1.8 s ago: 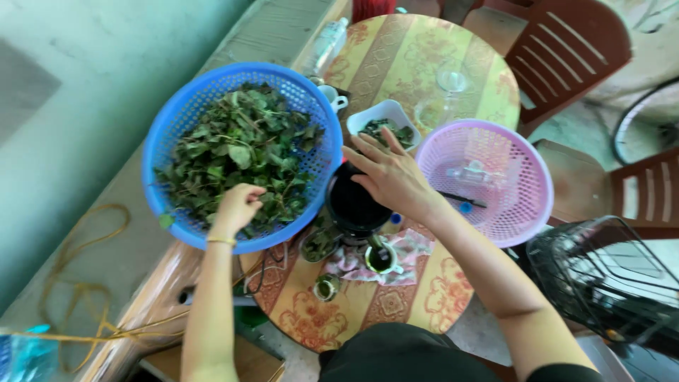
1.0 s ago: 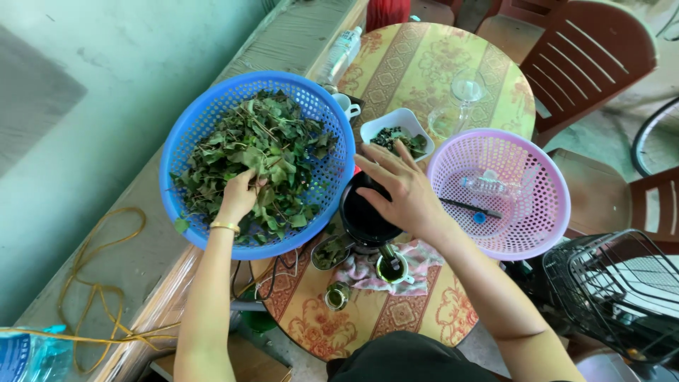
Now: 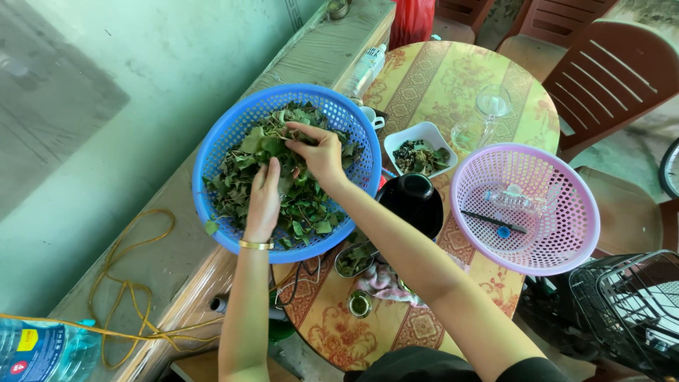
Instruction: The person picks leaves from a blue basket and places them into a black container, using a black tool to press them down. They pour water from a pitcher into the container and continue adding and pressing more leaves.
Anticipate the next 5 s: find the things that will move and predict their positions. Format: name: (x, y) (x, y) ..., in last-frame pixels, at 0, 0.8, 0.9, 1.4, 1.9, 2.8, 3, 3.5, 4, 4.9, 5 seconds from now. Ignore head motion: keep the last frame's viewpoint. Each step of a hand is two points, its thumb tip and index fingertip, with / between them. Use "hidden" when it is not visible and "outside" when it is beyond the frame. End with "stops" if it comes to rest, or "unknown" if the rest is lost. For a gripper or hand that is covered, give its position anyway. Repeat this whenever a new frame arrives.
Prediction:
black juicer pusher: (413, 190) (413, 190) (413, 189) (560, 171) (594, 184) (565, 186) (564, 185) (533, 184) (428, 181) (404, 183) (404, 183)
bunch of green leaves: (278, 152) (298, 169) (308, 179) (399, 207) (406, 203) (420, 189) (414, 188) hidden hidden hidden hidden
left hand: (270, 162)/(284, 162) (291, 172)/(293, 168) (291, 188)/(300, 172) (386, 192)/(391, 180) (401, 207)/(402, 198) (415, 188)/(416, 176) (408, 186)/(409, 184) (431, 187)/(413, 193) (302, 175)/(298, 172) (313, 224)/(297, 203) (305, 216)/(296, 195)
right hand: (289, 143)/(288, 122) (394, 202)/(395, 156) (392, 200)/(388, 163) (505, 173)/(528, 129) (529, 190)/(556, 146) (523, 196)/(548, 153) (527, 196)/(552, 154) (511, 196)/(533, 153) (414, 193)/(414, 159) (397, 194)/(392, 167) (396, 194)/(391, 167)

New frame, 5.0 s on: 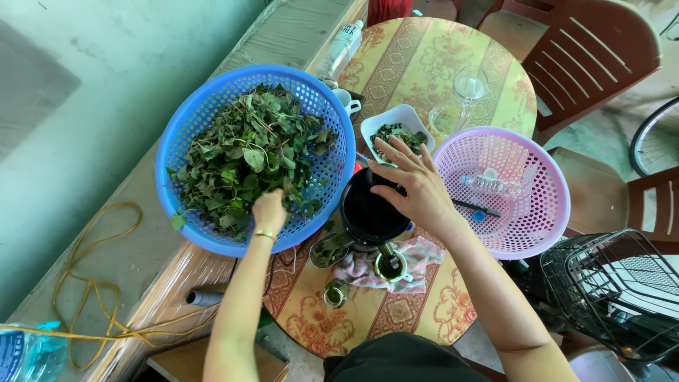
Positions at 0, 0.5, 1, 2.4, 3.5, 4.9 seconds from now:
black juicer pusher: (380, 178) (380, 178) (414, 166) (456, 182) (464, 187) (459, 197)
bunch of green leaves: (279, 188) (262, 148) (310, 149) (384, 194) (386, 186) hidden
left hand: (284, 210)/(274, 188) (253, 154)/(243, 142) (296, 164)/(302, 158) (386, 209)/(372, 199) (378, 192)/(375, 186) (387, 189)/(378, 191)
right hand: (374, 192)/(369, 164) (377, 197)/(371, 169) (407, 177)/(413, 140) (464, 188)/(487, 155) (468, 195)/(494, 161) (462, 200)/(484, 166)

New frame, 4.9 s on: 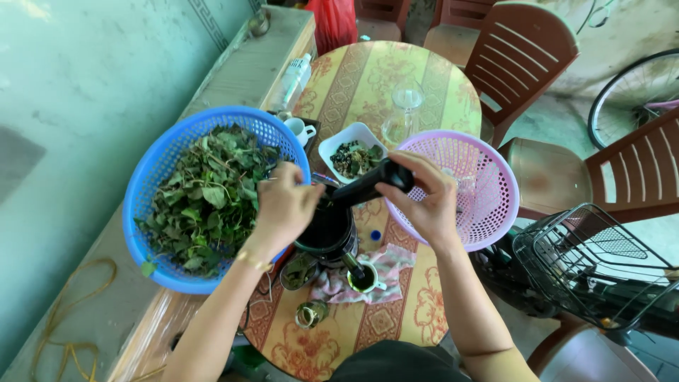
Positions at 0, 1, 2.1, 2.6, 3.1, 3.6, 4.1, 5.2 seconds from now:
black juicer pusher: (375, 185) (326, 185) stops
bunch of green leaves: hidden hidden (222, 211) (190, 179) (179, 153) (192, 154) (210, 142) (189, 152)
left hand: (323, 191)/(317, 194) (207, 236)/(182, 213) (230, 222)/(226, 224) (188, 184)/(189, 172) (176, 170)/(175, 158) (197, 170)/(197, 160) (201, 193)/(172, 189) (189, 156)/(186, 142)
right hand: (379, 187)/(389, 153) (320, 194)/(310, 167) (312, 192)/(304, 167) (303, 196)/(294, 160) (202, 171)/(196, 152) (210, 159)/(203, 151) (224, 130)/(220, 124) (195, 138)/(194, 125)

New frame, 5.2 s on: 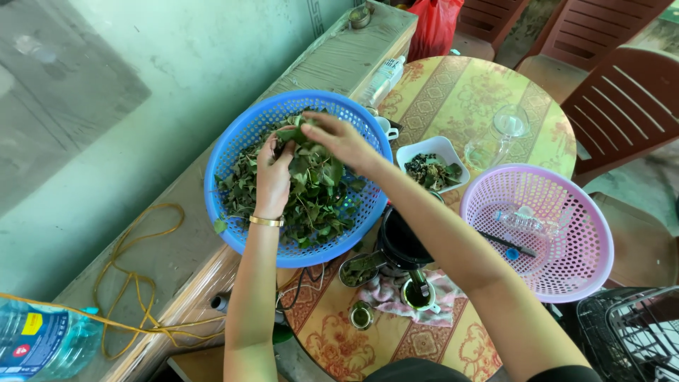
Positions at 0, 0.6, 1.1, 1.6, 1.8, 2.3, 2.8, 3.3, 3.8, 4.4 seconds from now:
black juicer pusher: (422, 206) (422, 206) (422, 206) (422, 206) (422, 206) (414, 202) (491, 178) (515, 198) (517, 201) (507, 203)
bunch of green leaves: (294, 140) (322, 149) (336, 145) (346, 134) (348, 139) (348, 162) (383, 212) (405, 215) (426, 218) (423, 220)
left hand: (292, 143)/(292, 130) (306, 151)/(312, 141) (319, 153)/(313, 131) (339, 141)/(334, 121) (346, 142)/(338, 119) (344, 158)/(340, 146) (388, 197)/(391, 188) (420, 219)/(419, 218) (418, 227)/(421, 214) (411, 234)/(411, 217)
right hand: (307, 129)/(305, 115) (332, 150)/(321, 146) (349, 138)/(351, 138) (350, 165)/(349, 140) (346, 182)/(344, 166) (410, 222)/(416, 173) (498, 185)/(528, 146) (524, 205)/(554, 170) (526, 208)/(558, 173) (515, 211)/(543, 174)

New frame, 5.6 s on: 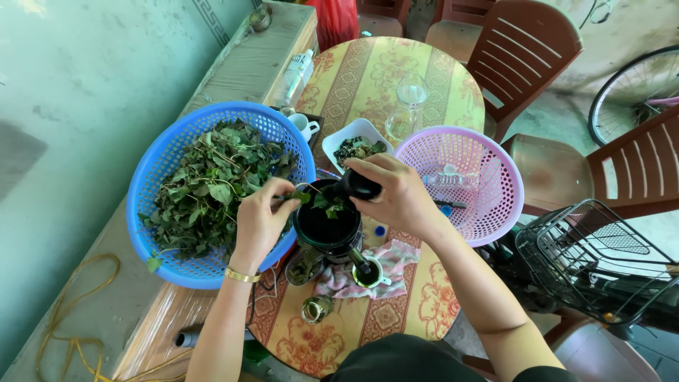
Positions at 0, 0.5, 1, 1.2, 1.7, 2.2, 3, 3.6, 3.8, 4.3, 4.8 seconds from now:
black juicer pusher: (354, 187) (321, 185) (325, 178) (345, 160) (378, 161) (325, 189) (322, 180) (326, 185) stops
bunch of green leaves: (321, 201) (299, 190) (297, 199) (320, 198) hidden hidden hidden hidden hidden hidden hidden
bunch of green leaves: hidden hidden hidden hidden hidden hidden (256, 214) (236, 208) (208, 190) (187, 155) (203, 147)
left hand: (297, 200)/(291, 187) (293, 194)/(293, 184) (292, 204)/(292, 195) (313, 204)/(314, 201) (336, 198)/(329, 194) (249, 219)/(246, 213) (254, 216)/(249, 213) (231, 215)/(224, 207) (209, 197)/(185, 171) (191, 169)/(193, 154) (163, 164)/(179, 159)
right hand: (355, 199)/(347, 162) (323, 197)/(305, 169) (324, 188)/(313, 153) (345, 170)/(339, 127) (376, 172)/(381, 127) (322, 199)/(311, 170) (318, 193)/(306, 163) (311, 185)/(303, 154) (262, 182)/(248, 155) (182, 171)/(188, 148) (210, 147)/(205, 145)

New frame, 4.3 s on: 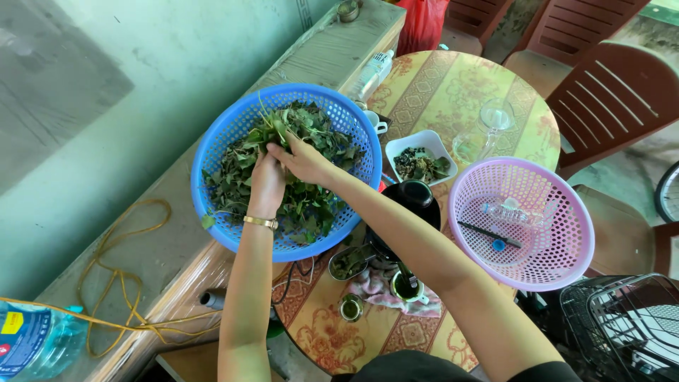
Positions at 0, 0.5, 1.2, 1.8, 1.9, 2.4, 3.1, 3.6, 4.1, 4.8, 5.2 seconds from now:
black juicer pusher: (412, 195) (412, 195) (412, 195) (412, 195) (412, 195) (412, 195) (493, 173) (577, 206) (566, 212) (566, 212) (559, 216)
bunch of green leaves: (274, 133) (292, 129) (301, 164) (307, 134) (311, 137) (291, 143) (389, 201) (414, 228) (420, 226) (419, 211) (425, 210)
left hand: (273, 147)/(276, 133) (255, 137)/(263, 135) (295, 160)/(289, 158) (300, 157)/(304, 148) (293, 160)/(305, 148) (295, 154)/(301, 145) (378, 203)/(381, 192) (415, 192)/(414, 194) (425, 197)/(431, 199) (416, 193)/(416, 194) (425, 206)/(421, 194)
right hand: (270, 148)/(277, 126) (299, 131)/(293, 128) (316, 176)/(307, 174) (313, 143)/(321, 132) (315, 145)/(321, 136) (321, 211)/(311, 191) (488, 185)/(515, 139) (557, 209)/(598, 169) (554, 214)/(593, 177) (554, 215)/(592, 179) (545, 218)/(584, 180)

